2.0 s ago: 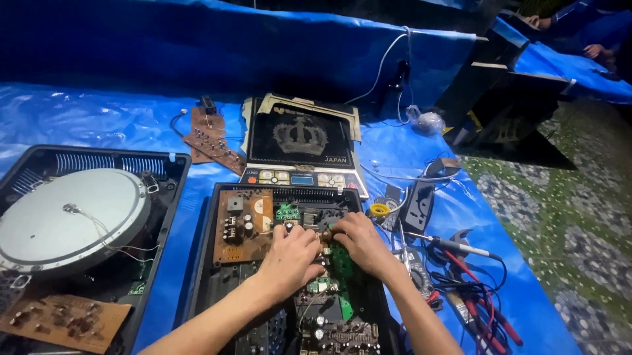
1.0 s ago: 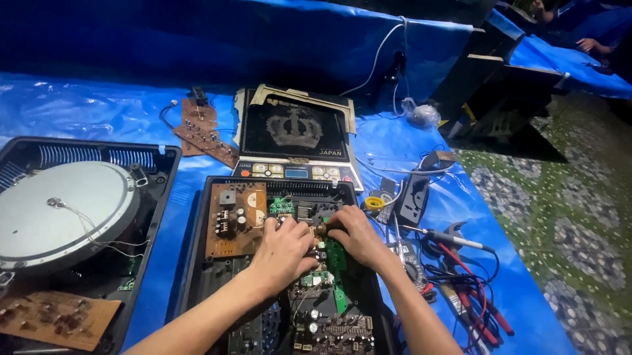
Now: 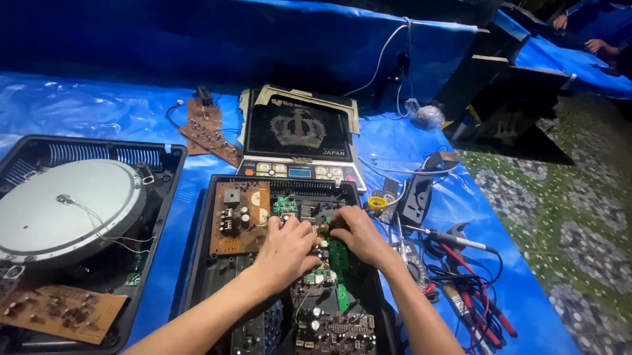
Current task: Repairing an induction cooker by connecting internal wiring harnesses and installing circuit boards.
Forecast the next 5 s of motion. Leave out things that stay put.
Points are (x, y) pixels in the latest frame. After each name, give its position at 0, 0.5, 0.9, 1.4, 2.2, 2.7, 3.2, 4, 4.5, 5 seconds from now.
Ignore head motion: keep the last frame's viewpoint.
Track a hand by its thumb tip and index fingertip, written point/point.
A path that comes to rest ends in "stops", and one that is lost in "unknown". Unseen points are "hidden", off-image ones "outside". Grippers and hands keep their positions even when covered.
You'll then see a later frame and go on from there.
left hand: (317, 262)/(309, 247) (316, 263)/(309, 247) (316, 262)/(307, 247) (317, 263)/(309, 247) (308, 259)/(307, 232) (274, 265)/(273, 250) (284, 265)/(285, 242) (317, 256)/(307, 243) (273, 245)/(274, 228) (306, 293)/(318, 252)
right hand: (331, 233)/(333, 222) (331, 233)/(331, 224) (330, 229)/(331, 225) (329, 232)/(330, 225) (341, 228)/(339, 212) (323, 261)/(324, 257) (342, 236)/(342, 233) (330, 231)/(334, 225) (337, 227)/(334, 219) (331, 230)/(333, 226)

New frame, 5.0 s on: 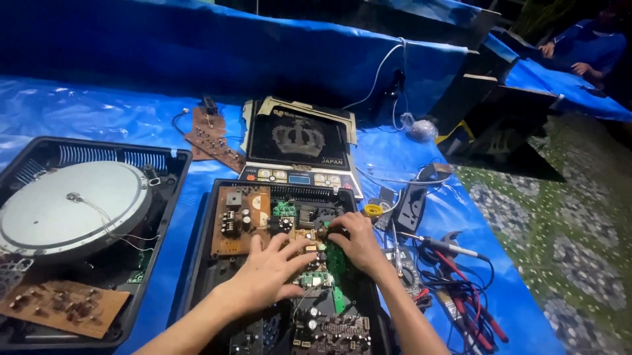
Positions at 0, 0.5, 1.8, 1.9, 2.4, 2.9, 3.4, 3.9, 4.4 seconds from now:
long dark green circuit board: (247, 330) (247, 330) (247, 330) (247, 330) (247, 330) (247, 330) (247, 330) (241, 317) (242, 311)
left hand: (304, 294)/(315, 254) (303, 295)/(317, 253) (271, 243)/(275, 230) (277, 248)/(280, 233) (308, 279)/(318, 244) (303, 278)/(317, 243) (302, 274)/(318, 242) (242, 281)/(244, 266) (247, 308)/(244, 281)
right hand: (328, 234)/(330, 230) (330, 232)/(329, 234) (334, 230)/(332, 224) (336, 229)/(332, 225) (332, 231)/(327, 229) (330, 234)/(330, 230) (331, 234)/(331, 228) (297, 289)/(295, 286) (286, 298)/(284, 291)

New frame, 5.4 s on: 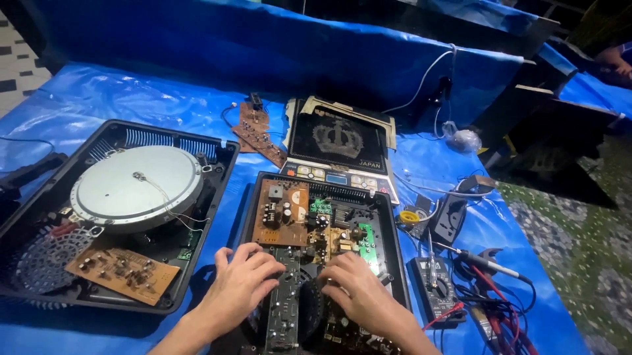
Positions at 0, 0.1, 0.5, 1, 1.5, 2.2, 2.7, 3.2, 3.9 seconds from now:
right hand: (322, 290)/(320, 286) (314, 285)/(310, 282) (303, 285)/(293, 275) (305, 286)/(291, 274) (307, 286)/(297, 267) (308, 286)/(292, 275) (308, 283)/(302, 275) stops

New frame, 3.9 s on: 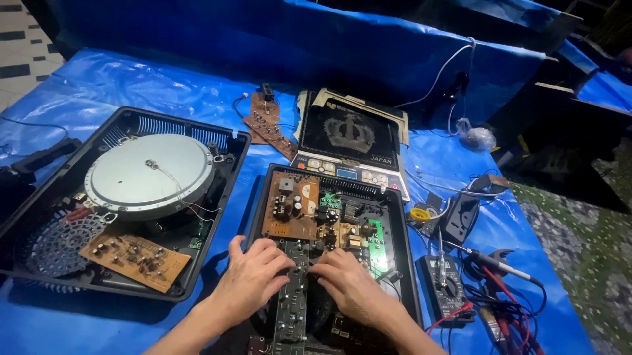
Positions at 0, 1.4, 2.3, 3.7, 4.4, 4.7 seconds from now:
left hand: (287, 282)/(292, 268) (284, 280)/(291, 264) (357, 258)/(356, 239) stops
right hand: (318, 280)/(309, 271) (385, 228)/(379, 225) (372, 232)/(372, 229) (376, 228)/(374, 231) (374, 231)/(373, 226) (372, 233)/(374, 226)

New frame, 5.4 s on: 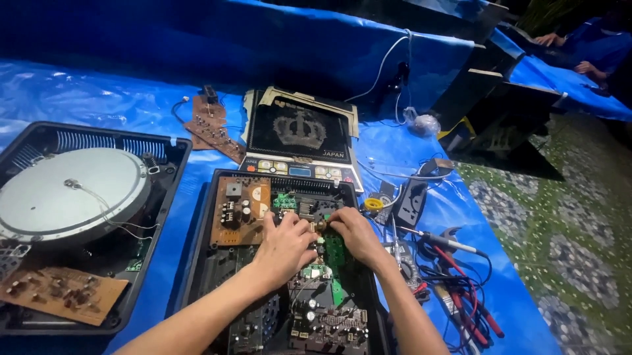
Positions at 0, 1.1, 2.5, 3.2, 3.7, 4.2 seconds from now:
left hand: (314, 254)/(313, 240) (291, 238)/(289, 222) (280, 258)/(281, 238) (289, 262)/(293, 239) (314, 250)/(305, 242) (316, 256)/(311, 241)
right hand: (330, 225)/(330, 220) (326, 229)/(325, 224) (294, 246)/(289, 236) (342, 230)/(337, 225) (331, 226)/(330, 223) (331, 223)/(328, 220)

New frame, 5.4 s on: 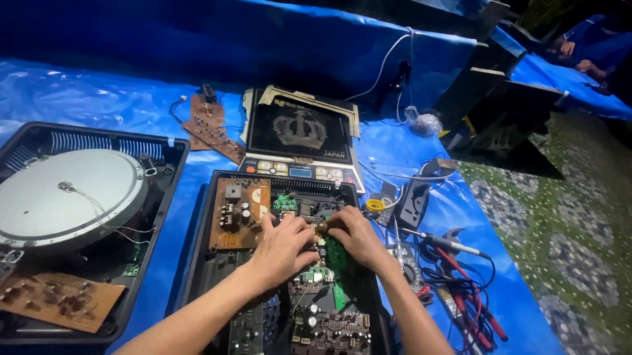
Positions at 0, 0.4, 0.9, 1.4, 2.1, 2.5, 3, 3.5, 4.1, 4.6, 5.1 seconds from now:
thin gray wire: (300, 296) (300, 296) (300, 296) (300, 296) (311, 289) (313, 287) (308, 290) (349, 281) stops
left hand: (316, 260)/(309, 245) (317, 258)/(309, 245) (317, 257)/(309, 245) (317, 257)/(311, 241) (300, 334)/(300, 307) (288, 315)/(288, 288) (288, 330)/(290, 297) (289, 342)/(291, 306) (310, 340)/(317, 308) (311, 336)/(315, 309) outside/(289, 346)
right hand: (329, 232)/(331, 224) (329, 231)/(331, 222) (328, 231)/(329, 224) (330, 230)/(331, 216) (320, 300)/(326, 284) (328, 294)/(328, 281) (307, 334)/(311, 312) (332, 315)/(329, 281) (364, 325)/(368, 321) (356, 324)/(364, 318) (349, 344)/(358, 328)

